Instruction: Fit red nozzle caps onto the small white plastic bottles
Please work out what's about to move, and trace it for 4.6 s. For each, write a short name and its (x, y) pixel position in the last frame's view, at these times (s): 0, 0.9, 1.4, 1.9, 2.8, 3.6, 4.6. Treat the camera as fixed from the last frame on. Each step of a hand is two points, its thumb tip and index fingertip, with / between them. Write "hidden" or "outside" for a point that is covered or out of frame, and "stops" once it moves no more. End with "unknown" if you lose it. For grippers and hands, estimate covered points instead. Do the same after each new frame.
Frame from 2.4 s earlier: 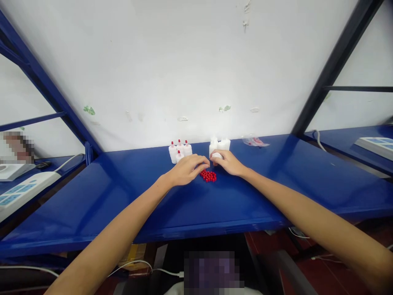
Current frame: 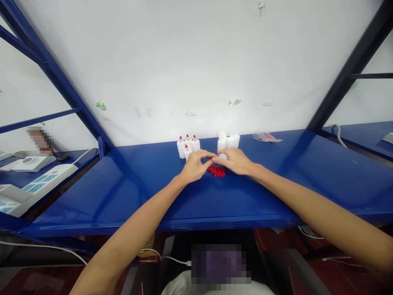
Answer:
small white plastic bottle: (222, 157) (204, 146) (183, 152) (183, 152) (183, 152) hidden (181, 148)
red nozzle cap: (214, 157) (197, 144) (182, 140) (184, 142) (181, 143) hidden (181, 141)
left hand: (215, 160)/(218, 159) (198, 146)/(197, 145) (183, 143)/(184, 141) (185, 142)/(187, 141) (181, 143)/(183, 143) (204, 152)/(206, 151) (214, 162)/(217, 160)

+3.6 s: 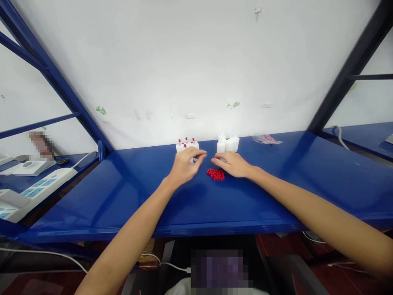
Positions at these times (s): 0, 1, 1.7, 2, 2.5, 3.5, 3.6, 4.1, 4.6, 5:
small white plastic bottle: hidden hidden hidden (218, 161) (194, 167) hidden hidden (207, 156) (194, 164) (195, 163)
red nozzle cap: hidden hidden hidden (212, 161) (193, 162) hidden hidden (201, 155) (191, 154) (192, 155)
left hand: (203, 155)/(205, 154) (214, 165)/(217, 164) (215, 166)/(219, 165) (212, 162)/(214, 161) (194, 165)/(196, 164) (214, 164)/(220, 160) (214, 164)/(218, 159) (202, 158)/(201, 156) (194, 156)/(190, 156) (196, 159)/(192, 156)
right hand: (212, 160)/(216, 165) (213, 160)/(221, 170) (213, 164)/(218, 171) (213, 162)/(212, 162) (217, 154)/(216, 163) (212, 162)/(219, 171) (212, 162)/(221, 171) (216, 156)/(213, 158) (217, 156)/(219, 165) (219, 152)/(222, 163)

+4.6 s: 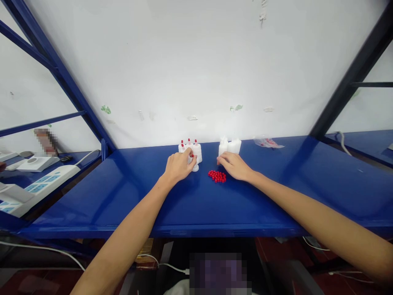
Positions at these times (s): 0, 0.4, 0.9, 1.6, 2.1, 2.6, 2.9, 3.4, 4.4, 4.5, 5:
small white plastic bottle: hidden hidden hidden hidden hidden hidden (217, 161) (196, 163) stops
red nozzle cap: hidden hidden hidden hidden hidden hidden (211, 156) (192, 151) (196, 153) stops
left hand: (195, 157)/(191, 157) (197, 160)/(193, 157) (209, 176)/(212, 170) (212, 169)/(213, 168) (215, 168)/(216, 168) (218, 171)/(219, 169) (209, 160)/(209, 159) (194, 154)/(191, 153) (218, 168)/(220, 168) stops
right hand: (218, 158)/(220, 168) (220, 154)/(223, 165) (218, 156)/(221, 164) (218, 161)/(220, 170) (213, 166)/(223, 174) (219, 169)/(219, 167) (216, 162)/(215, 166) (220, 159)/(220, 166) (217, 166)/(214, 164) stops

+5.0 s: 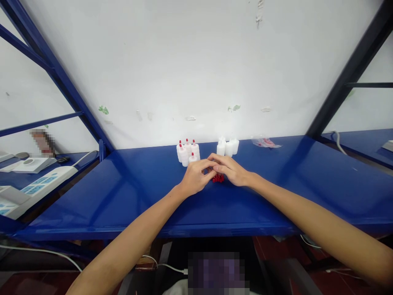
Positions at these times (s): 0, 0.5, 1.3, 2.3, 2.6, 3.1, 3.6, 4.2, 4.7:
small white plastic bottle: (229, 148) (229, 148) (230, 148) (227, 147) (224, 149) (220, 150) (216, 156) (216, 159) (216, 160)
left hand: (217, 169)/(219, 169) (215, 173)/(219, 171) (191, 151)/(190, 150) (194, 154)/(195, 151) (208, 170)/(213, 168) (206, 176)/(219, 172) (210, 175)/(218, 173) (211, 175)/(217, 173) (210, 175)/(214, 173)
right hand: (211, 167)/(210, 169) (215, 170)/(209, 168) (228, 151)/(229, 142) (222, 145)/(219, 141) (219, 149)/(217, 145) (215, 149)/(214, 147) (212, 159)/(210, 158) (213, 161)/(210, 158) (213, 163)/(210, 160)

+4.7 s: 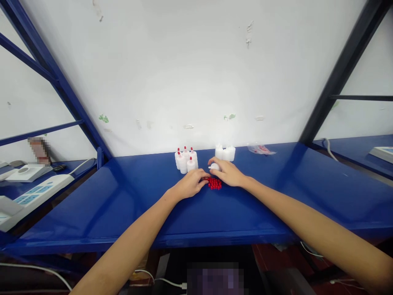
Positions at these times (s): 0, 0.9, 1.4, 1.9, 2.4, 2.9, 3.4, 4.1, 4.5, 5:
small white plastic bottle: (214, 167) (215, 170) (215, 170) (216, 170) (192, 153) (183, 165) (185, 165) hidden hidden hidden
red nozzle cap: (206, 178) (208, 169) (201, 163) (194, 156) (187, 150) (184, 152) hidden hidden hidden hidden
left hand: (208, 182)/(212, 180) (207, 170)/(210, 169) (208, 172)/(212, 171) (212, 170)/(212, 169) (188, 153)/(189, 150) (186, 154)/(187, 152) (189, 156)/(190, 152) (197, 162)/(201, 161) (190, 158)/(195, 156) (192, 161)/(198, 159)
right hand: (211, 170)/(208, 167) (208, 175)/(212, 174) (207, 171)/(212, 174) (208, 168)/(216, 176) (214, 165)/(215, 171) (213, 163)/(213, 171) (212, 164)/(212, 171) (211, 165)/(212, 174) stops

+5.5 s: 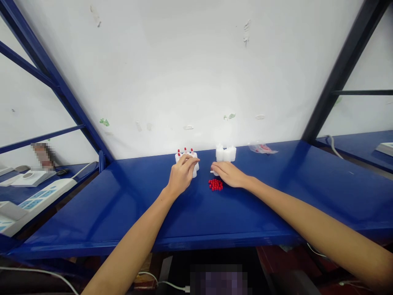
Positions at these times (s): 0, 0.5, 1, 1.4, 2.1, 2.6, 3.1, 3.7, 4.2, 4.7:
small white plastic bottle: (216, 173) (215, 174) (217, 169) (218, 170) (219, 172) (193, 181) (193, 178) (191, 175) (188, 177) hidden
red nozzle cap: hidden hidden (209, 168) hidden hidden (188, 176) (191, 173) (189, 170) hidden hidden
left hand: (194, 163)/(199, 161) (196, 164)/(200, 160) (209, 173)/(214, 167) (210, 174)/(216, 170) (211, 174)/(216, 173) (190, 178)/(191, 181) (191, 176)/(194, 177) (190, 173)/(191, 174) (198, 169)/(197, 165) (210, 172)/(213, 168)
right hand: (211, 166)/(215, 175) (212, 165)/(216, 174) (211, 172)/(213, 172) (210, 172)/(213, 173) (211, 173)/(216, 177) (213, 166)/(222, 174) (212, 168)/(213, 169) (212, 168)/(213, 172) (210, 170)/(211, 174) (208, 169)/(206, 177)

